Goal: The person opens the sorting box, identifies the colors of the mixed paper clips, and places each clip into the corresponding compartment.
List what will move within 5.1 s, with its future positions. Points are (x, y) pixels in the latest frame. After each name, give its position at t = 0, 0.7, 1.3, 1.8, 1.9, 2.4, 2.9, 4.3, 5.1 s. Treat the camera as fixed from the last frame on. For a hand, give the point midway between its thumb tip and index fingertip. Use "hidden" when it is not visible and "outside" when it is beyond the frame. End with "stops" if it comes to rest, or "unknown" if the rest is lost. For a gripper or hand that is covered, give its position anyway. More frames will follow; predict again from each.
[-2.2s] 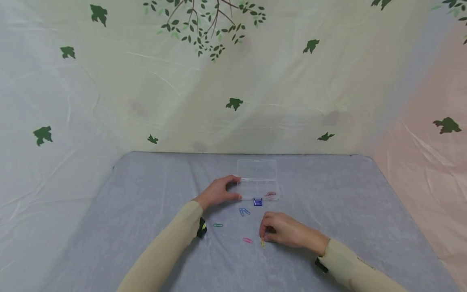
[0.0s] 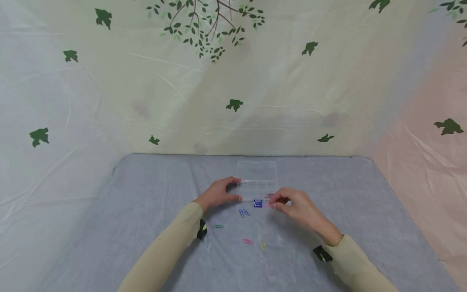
pink paper clip: (269, 205) (275, 188) (275, 183) (273, 183) (273, 183) (272, 184) stops
right hand: (272, 206) (278, 188) (279, 182) (277, 183) (277, 183) (275, 184) (274, 188) (246, 235) (245, 242)

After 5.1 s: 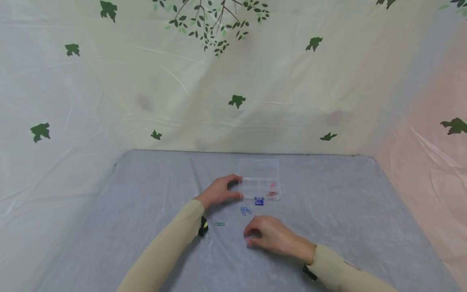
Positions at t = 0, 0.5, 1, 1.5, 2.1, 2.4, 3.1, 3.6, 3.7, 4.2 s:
pink paper clip: (248, 238) (248, 239) (248, 239) (249, 240) (254, 229) (258, 222) (267, 201) (272, 188) (272, 186) (273, 181)
right hand: (246, 240) (247, 240) (248, 242) (250, 238) (257, 227) (261, 221) (270, 203) (277, 188) (277, 186) (277, 180)

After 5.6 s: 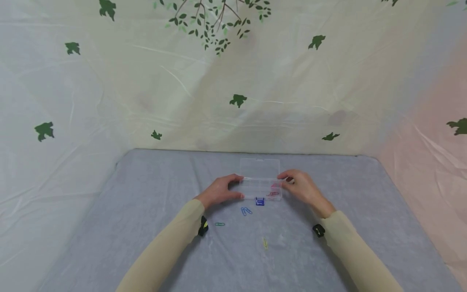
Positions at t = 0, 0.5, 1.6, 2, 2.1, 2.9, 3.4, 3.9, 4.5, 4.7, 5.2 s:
green paper clip: hidden hidden (221, 198) (221, 198) (221, 198) (222, 199) (232, 194) (245, 193) (251, 193) stops
left hand: (244, 186) (244, 186) (228, 186) (225, 195) (224, 196) (223, 200) (230, 195) (244, 193) (252, 192) stops

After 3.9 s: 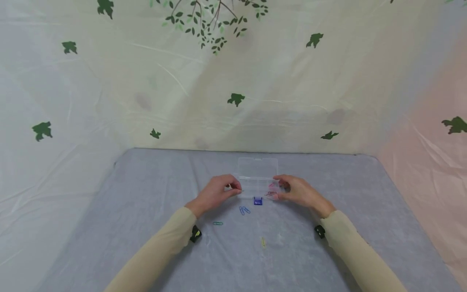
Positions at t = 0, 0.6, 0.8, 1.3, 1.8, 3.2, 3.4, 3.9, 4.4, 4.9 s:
green paper clip: (217, 223) (217, 223) (217, 223) (217, 223) (217, 223) (217, 223) (217, 223) (217, 224) (220, 219) (230, 207)
left hand: (241, 191) (249, 191) (250, 190) (250, 189) (245, 189) (221, 219) (220, 222) (217, 225) (220, 219) (229, 206)

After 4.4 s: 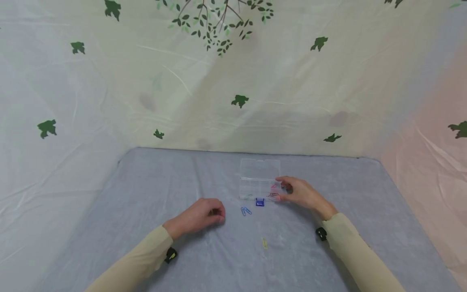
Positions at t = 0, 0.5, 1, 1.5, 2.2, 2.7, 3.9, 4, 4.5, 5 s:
green paper clip: (224, 219) (234, 207) (245, 198) (250, 191) stops
left hand: (225, 219) (233, 206) (244, 198) (250, 190) (251, 190) (252, 191) (267, 223) (268, 228) (269, 244) (268, 246)

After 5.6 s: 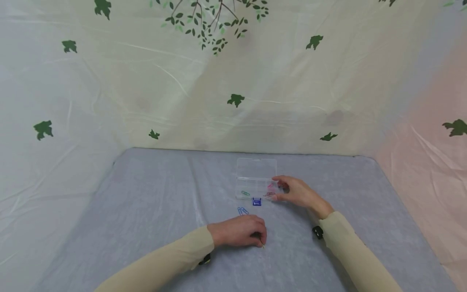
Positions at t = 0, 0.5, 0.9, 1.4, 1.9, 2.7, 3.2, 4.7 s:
yellow paper clip: (263, 245) (262, 240) (258, 230) (253, 208) (249, 195) (243, 181) (244, 184) (245, 186)
left hand: (263, 245) (262, 237) (259, 227) (253, 207) (248, 193) (243, 181) (243, 183) (240, 196)

